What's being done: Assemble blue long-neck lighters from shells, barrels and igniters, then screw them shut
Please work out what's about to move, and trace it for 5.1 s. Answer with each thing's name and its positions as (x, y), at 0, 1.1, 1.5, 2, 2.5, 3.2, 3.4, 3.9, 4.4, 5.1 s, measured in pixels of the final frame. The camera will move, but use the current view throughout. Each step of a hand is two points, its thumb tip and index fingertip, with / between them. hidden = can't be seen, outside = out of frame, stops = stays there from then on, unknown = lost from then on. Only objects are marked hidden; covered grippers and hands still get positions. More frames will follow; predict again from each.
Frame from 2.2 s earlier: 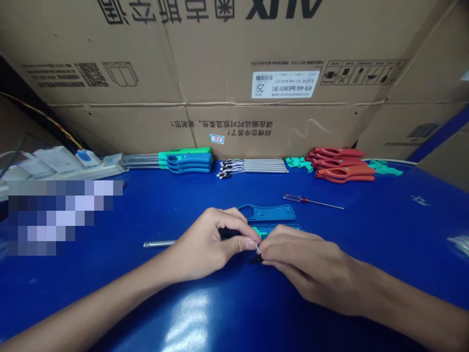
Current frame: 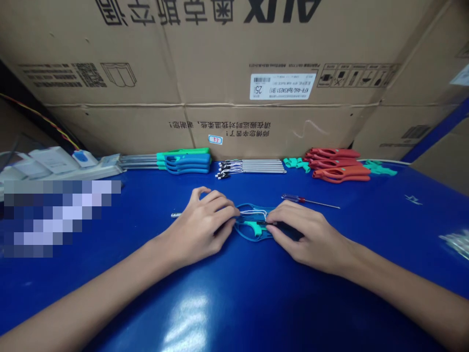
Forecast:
metal barrel with wired igniter: (207, 214) (206, 221) (206, 221) (204, 221) (203, 221) (198, 223) stops
blue lighter shell half with green trigger: (261, 231) (260, 243) (260, 243) (258, 244) (257, 242) (255, 239) stops
left hand: (235, 219)/(241, 219) (241, 232)/(240, 241) (243, 242)/(239, 238) (249, 258)/(242, 236) (251, 258)/(241, 236) (250, 247)/(243, 237) (250, 244)/(245, 236) (249, 243)/(249, 238) (249, 240)/(247, 236) (246, 236)/(248, 232)
right hand: (271, 227)/(264, 228) (275, 247)/(265, 253) (280, 246)/(264, 250) (279, 246)/(262, 253) (270, 245)/(266, 252) (267, 244)/(261, 249) (268, 246)/(262, 250) (270, 249)/(260, 251) (271, 249)/(261, 256) (269, 248)/(257, 247)

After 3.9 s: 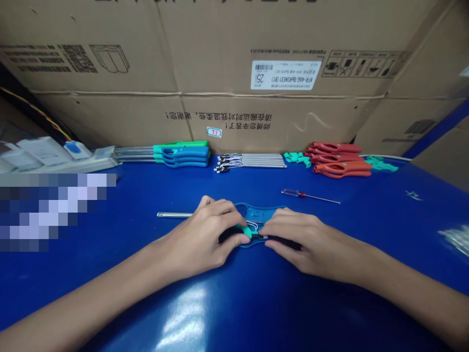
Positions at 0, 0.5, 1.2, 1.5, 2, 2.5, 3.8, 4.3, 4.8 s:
blue lighter shell half with green trigger: (255, 235) (254, 235) (255, 232) (256, 233) (257, 233) (257, 233) (263, 238) stops
left hand: (248, 237)/(248, 233) (248, 235)/(246, 230) (245, 230)/(247, 226) (247, 232)/(251, 225) (249, 234)/(254, 226) (249, 231)/(251, 227) (248, 246)/(252, 232) (240, 233)/(245, 240) (219, 229)/(225, 225)
right hand: (269, 244)/(258, 246) (270, 244)/(260, 250) (268, 243)/(256, 242) (268, 244)/(263, 249) (266, 239)/(260, 244) (267, 239)/(262, 246) (274, 251)/(271, 253) (267, 252)/(258, 248) (268, 254)/(254, 248)

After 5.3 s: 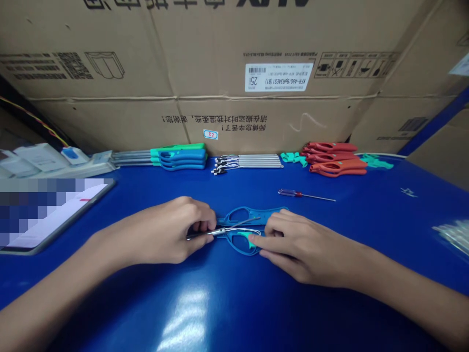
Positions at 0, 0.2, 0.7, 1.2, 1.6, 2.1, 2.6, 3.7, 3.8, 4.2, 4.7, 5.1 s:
metal barrel with wired igniter: (186, 235) (186, 235) (187, 224) (186, 235) (185, 234) (188, 233) (189, 233) (192, 216) (192, 216) (191, 220) (193, 216) (189, 220)
left hand: (210, 235)/(210, 238) (209, 235)/(211, 241) (211, 228)/(212, 229) (212, 237)/(218, 238) (213, 234)/(221, 242) (222, 234)/(225, 243) (219, 234)/(227, 240) (230, 228)/(231, 225) (230, 228)/(232, 226) (230, 229)/(230, 233) (228, 227)/(234, 224) (226, 225)/(230, 228)

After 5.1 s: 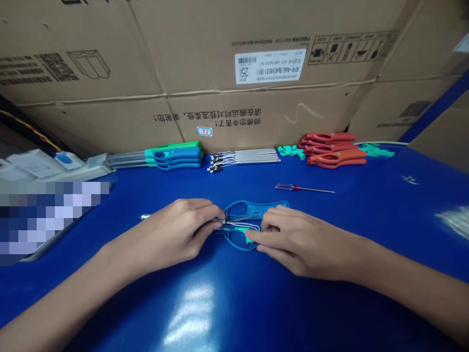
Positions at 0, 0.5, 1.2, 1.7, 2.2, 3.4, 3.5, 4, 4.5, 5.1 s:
left hand: (220, 222)/(226, 226) (219, 224)/(225, 226) (220, 217)/(226, 222) (220, 216)/(227, 218) (221, 222)/(232, 218) (225, 226)/(229, 224) (226, 225)/(231, 221) (225, 225)/(229, 226) stops

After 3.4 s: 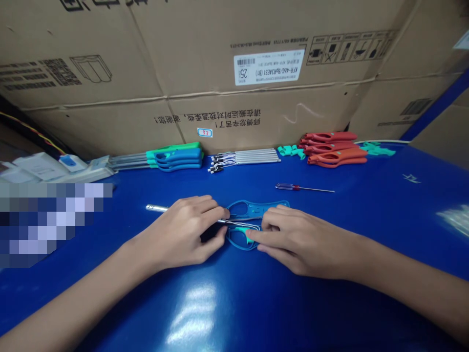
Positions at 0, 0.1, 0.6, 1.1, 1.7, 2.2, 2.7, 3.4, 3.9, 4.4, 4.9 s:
metal barrel with wired igniter: (186, 214) (187, 214) (187, 215) (188, 218) (187, 218) (188, 208) (207, 207) (206, 209) (201, 208) (202, 209) (197, 208)
left hand: (226, 226)/(230, 223) (226, 225)/(231, 221) (226, 225)/(229, 226) (225, 225)/(229, 229) (224, 227)/(231, 227) (225, 222)/(224, 232) (231, 222)/(224, 232) (231, 225)/(223, 233) (228, 226)/(224, 228) (229, 225)/(227, 230) (229, 224)/(228, 225)

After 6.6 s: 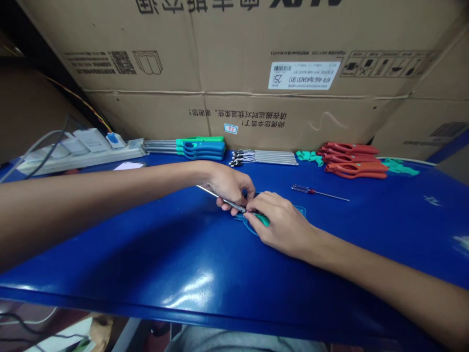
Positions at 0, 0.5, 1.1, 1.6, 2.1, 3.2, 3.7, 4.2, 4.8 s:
metal barrel with wired igniter: (221, 198) (217, 199) (213, 201) (214, 203) (217, 200) (215, 217) stops
left hand: (246, 213)/(249, 215) (242, 214)/(243, 216) (242, 217)/(246, 218) (247, 219)/(248, 219) (247, 214)/(249, 216) (248, 226)/(252, 225) (247, 225)/(247, 231) (243, 224)/(245, 228) (238, 222)/(240, 233)
right hand: (246, 213)/(247, 216) (247, 214)/(248, 216) (260, 226)/(253, 213) (273, 231)/(269, 230) (279, 229)/(274, 234) (281, 230)/(278, 241) (281, 230)/(278, 241) (282, 231)/(278, 241) (285, 213)/(275, 210)

